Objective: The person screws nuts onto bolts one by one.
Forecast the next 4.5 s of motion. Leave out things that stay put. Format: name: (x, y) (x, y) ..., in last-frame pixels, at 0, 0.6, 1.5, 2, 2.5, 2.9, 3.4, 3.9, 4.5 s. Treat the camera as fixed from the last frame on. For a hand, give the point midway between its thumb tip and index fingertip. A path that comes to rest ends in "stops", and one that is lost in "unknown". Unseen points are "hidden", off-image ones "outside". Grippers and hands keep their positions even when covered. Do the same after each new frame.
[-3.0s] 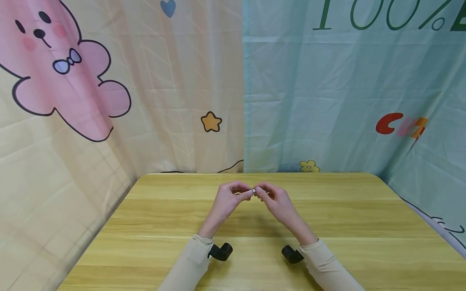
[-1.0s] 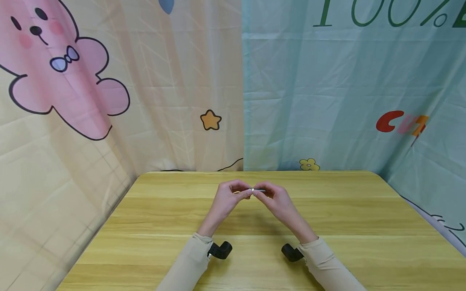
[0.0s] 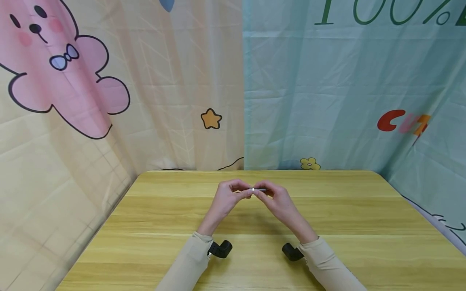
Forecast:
silver metal bolt: (257, 190) (257, 190) (258, 190) (257, 189) (255, 188) (254, 188) (252, 192) (249, 198) (248, 203)
silver hex nut: (253, 190) (253, 190) (252, 190) (252, 189) (250, 187) (249, 188) (247, 192) (244, 198) (244, 203)
left hand: (251, 192) (251, 190) (251, 189) (251, 190) (248, 188) (248, 189) (246, 192) (243, 199) (242, 204)
right hand: (252, 192) (252, 192) (251, 191) (251, 191) (258, 189) (258, 190) (255, 193) (252, 200) (251, 205)

